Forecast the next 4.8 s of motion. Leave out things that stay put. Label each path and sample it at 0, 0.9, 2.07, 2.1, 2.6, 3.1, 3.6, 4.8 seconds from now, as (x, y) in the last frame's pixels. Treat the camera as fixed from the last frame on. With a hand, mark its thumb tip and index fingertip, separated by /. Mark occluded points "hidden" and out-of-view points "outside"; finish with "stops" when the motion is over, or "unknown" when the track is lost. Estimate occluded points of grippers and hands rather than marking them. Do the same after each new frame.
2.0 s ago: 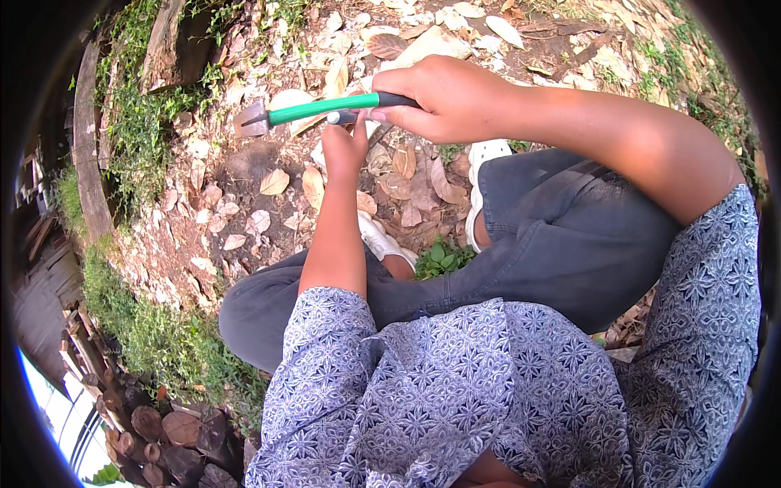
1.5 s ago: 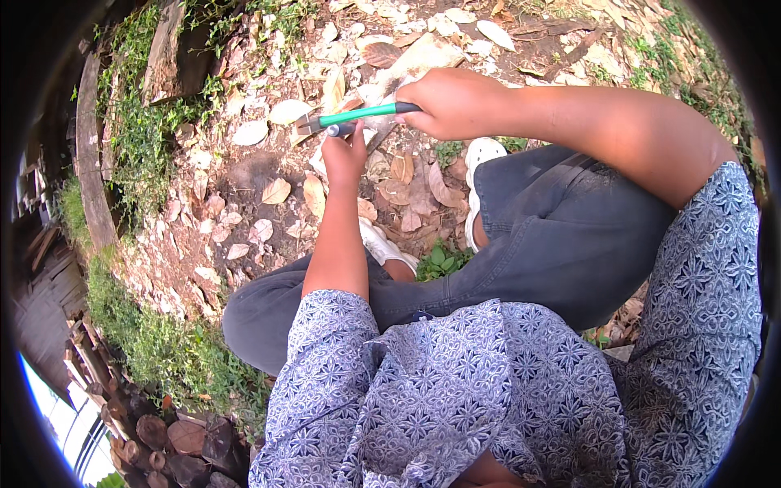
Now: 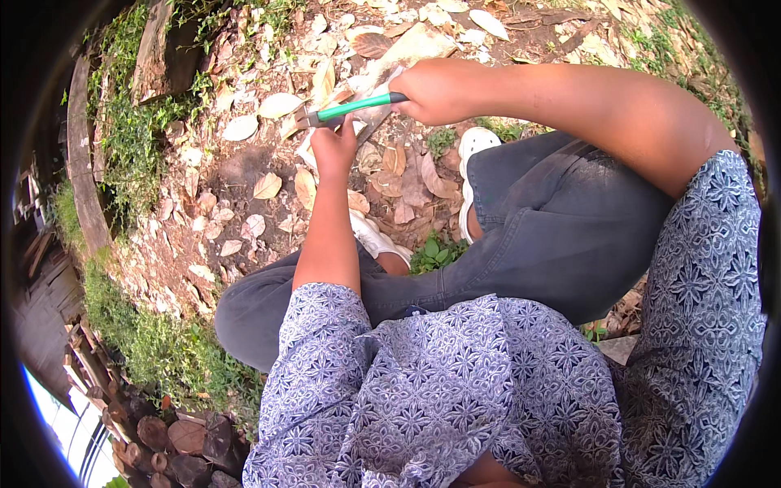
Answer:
green-handled claw hammer: (369, 102) (356, 57) (309, 76) (306, 74) (302, 77) (321, 68) (399, 72) (358, 151)
blue-handled chisel: (336, 122) (349, 84) (306, 119) (310, 115) (324, 121) (337, 124) (340, 116) (340, 129)
left hand: (350, 119)/(346, 117) (367, 94)/(353, 92) (325, 111)/(321, 108) (328, 109)/(323, 107) (342, 117)/(337, 115) (353, 122)/(349, 120) (355, 123)/(348, 119) (353, 129)/(344, 127)
right hand: (395, 109)/(405, 104) (396, 65)/(399, 70) (346, 78)/(358, 75) (344, 78)/(355, 75) (341, 76)/(355, 76) (349, 74)/(358, 72) (411, 90)/(413, 78) (370, 171)/(370, 161)

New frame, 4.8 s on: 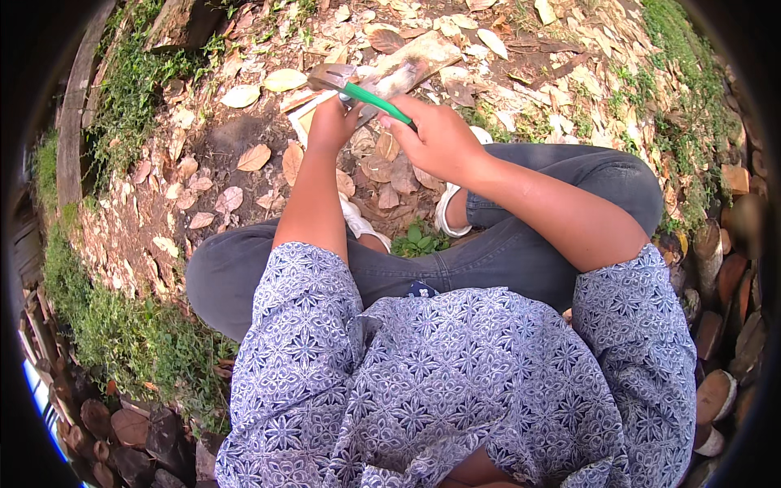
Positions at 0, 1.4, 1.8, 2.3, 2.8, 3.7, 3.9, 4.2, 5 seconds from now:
green-handled claw hammer: (382, 104) (391, 108) (382, 113) (381, 112) (394, 69) (386, 76) (389, 78) (407, 97) (407, 69)
blue-handled chisel: (348, 101) hidden (348, 109) (343, 108) (334, 104) (388, 95) (392, 98) (395, 111) (401, 94)
small wooden frame with plywood backing: (315, 117) (315, 117) (315, 117) (315, 117) (315, 117) (315, 117) (339, 107) (341, 109) (341, 113)
left hand: (361, 104)/(352, 101) (361, 111)/(360, 101) (361, 109)/(358, 102) (357, 112)/(356, 102) (353, 105)/(350, 99) (375, 107)/(382, 87) (341, 122)/(345, 91) (345, 130)/(336, 90) (348, 131)/(332, 95)
right hand: (390, 123)/(390, 116) (385, 128)/(392, 126) (392, 126)/(398, 124) (388, 126)/(396, 125) (390, 88)/(397, 94) (381, 102)/(390, 87) (389, 103)/(395, 94) (409, 121)/(417, 115) (405, 99)/(416, 88)

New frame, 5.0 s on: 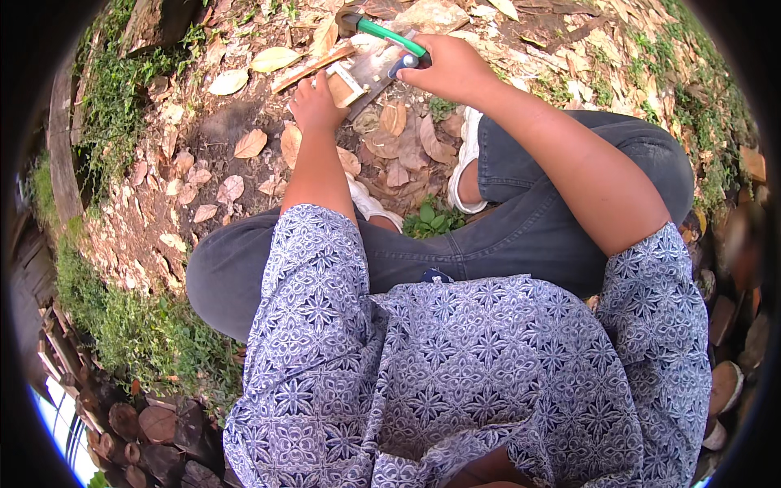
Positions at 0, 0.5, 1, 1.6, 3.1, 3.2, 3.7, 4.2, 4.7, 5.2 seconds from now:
green-handled claw hammer: (400, 40) (370, 49) (355, 51) (347, 58) (399, 82) (398, 89) (405, 92) (393, 44) (414, 11) (426, 23)
blue-handled chisel: (397, 68) (375, 74) (367, 75) (351, 75) (351, 77) (346, 80) (349, 81) (332, 71) (382, 41) (401, 54)
small wooden frame with plywood backing: (334, 93) (328, 91) (321, 94) (334, 117) (334, 117) (334, 117) (334, 117) (334, 117) (334, 117) (328, 87)
left hand: (345, 110)/(323, 74) (348, 108)/(320, 76) (353, 108)/(321, 75) (367, 85)/(361, 74) (371, 83)/(365, 74) (358, 85)/(351, 78) (366, 83)/(361, 76) (355, 72)/(353, 66) (402, 72)/(397, 57) (338, 112)/(313, 71)
right hand: (402, 74)/(413, 60) (379, 83)/(390, 68) (367, 85)/(377, 70) (345, 80)/(358, 68) (399, 106)/(405, 101) (404, 106)/(412, 103) (410, 110)/(423, 108) (389, 63)/(404, 71) (386, 36)/(401, 9) (396, 60)/(415, 40)

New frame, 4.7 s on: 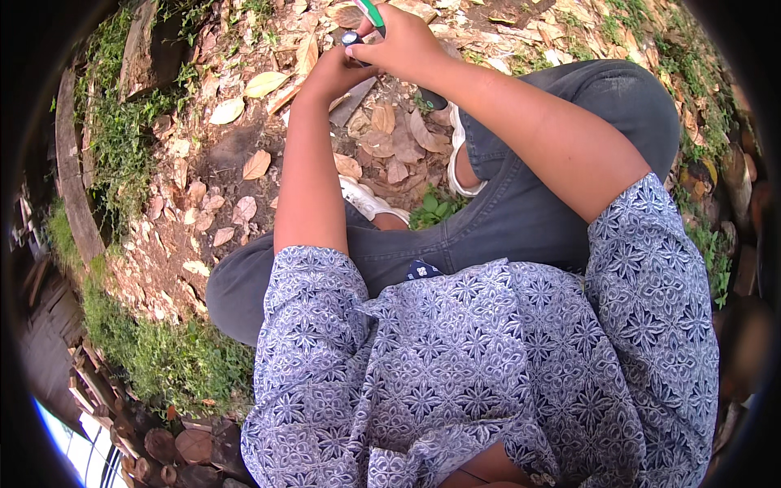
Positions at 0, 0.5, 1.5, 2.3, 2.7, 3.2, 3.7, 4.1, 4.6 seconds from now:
green-handled claw hammer: (371, 13) (387, 21) (397, 16) (374, 23) (355, 24) (349, 27) (344, 37) (342, 33) (359, 41)
blue-handled chisel: (353, 46) (371, 54) (382, 51) (359, 61) (352, 62) (347, 65) (347, 69) (344, 65) (338, 69)
left hand: (380, 72)/(374, 60) (333, 122)/(303, 87) (358, 120)/(331, 86) (357, 116)/(329, 84) (354, 117)/(326, 84) (354, 115)/(325, 84) (354, 116)/(325, 84) (358, 98)/(330, 70) (356, 72)/(350, 70)
right hand: (351, 41)/(360, 14) (367, 60)/(381, 40) (384, 56)/(393, 41) (362, 62)/(373, 43) (351, 65)/(360, 48) (348, 67)/(358, 53) (350, 74)/(357, 58) (348, 67)/(355, 54) (355, 61)/(371, 61)

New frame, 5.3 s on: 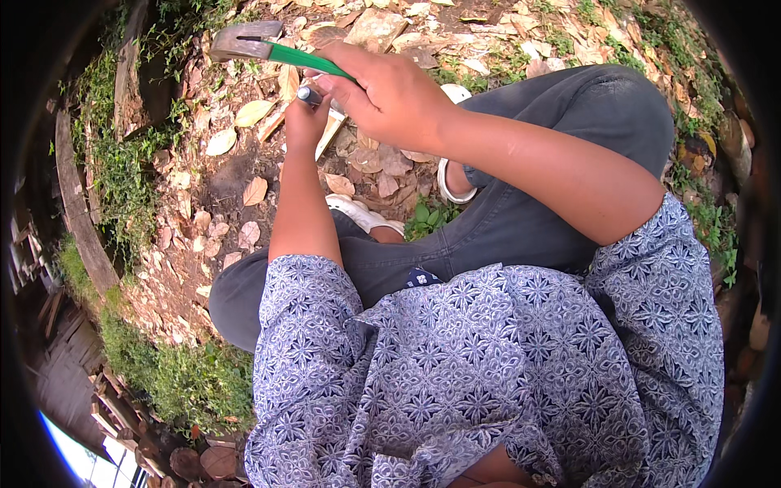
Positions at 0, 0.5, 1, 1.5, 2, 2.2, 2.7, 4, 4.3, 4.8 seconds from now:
green-handled claw hammer: (320, 63) (315, 90) (334, 94) (335, 98) (340, 102) (325, 87) (336, 102) (331, 80) (331, 52) (328, 70)
blue-handled chisel: (312, 98) (307, 105) (314, 103) (319, 104) (315, 105) (318, 97) (311, 106) (303, 107) (299, 103) (291, 128)
left hand: (331, 96)/(325, 95) (325, 101)/(318, 96) (327, 96)/(322, 89) (334, 100)/(330, 95) (330, 99)/(324, 91) (337, 99)/(331, 94) (326, 100)/(323, 97) (321, 100)/(316, 97) (313, 95)/(308, 92) (301, 117)/(299, 116)
right hand: (327, 84)/(326, 72) (326, 106)/(330, 98) (343, 108)/(355, 106) (339, 111)/(352, 107) (343, 116)/(361, 113) (331, 105)/(341, 102) (332, 109)/(340, 108) (338, 95)/(352, 94) (327, 69)/(343, 73) (324, 89)/(338, 89)

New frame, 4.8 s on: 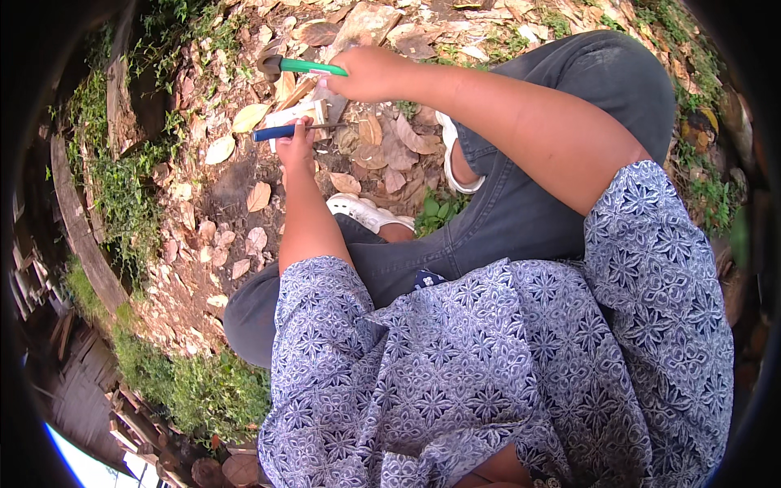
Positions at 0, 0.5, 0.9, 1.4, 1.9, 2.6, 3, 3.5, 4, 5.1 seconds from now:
green-handled claw hammer: (323, 68) (327, 34) (340, 27) (319, 3) hidden hidden hidden hidden hidden hidden
blue-handled chisel: (289, 131) (316, 56) (337, 47) (321, 47) hidden hidden hidden (122, 25) hidden hidden
small wooden frame with plywood backing: (298, 122) (298, 122) (301, 121) (302, 95) (110, 110) hidden hidden hidden hidden hidden
left hand: (298, 119)/(296, 118) (348, 77)/(338, 64) (336, 141)/(315, 116) (309, 105)/(299, 84) (170, 76)/(161, 58) unknown
right hand: (321, 88)/(335, 87) (310, 59)/(319, 28) (329, 53)/(338, 38) (303, 37)/(327, 27) unknown

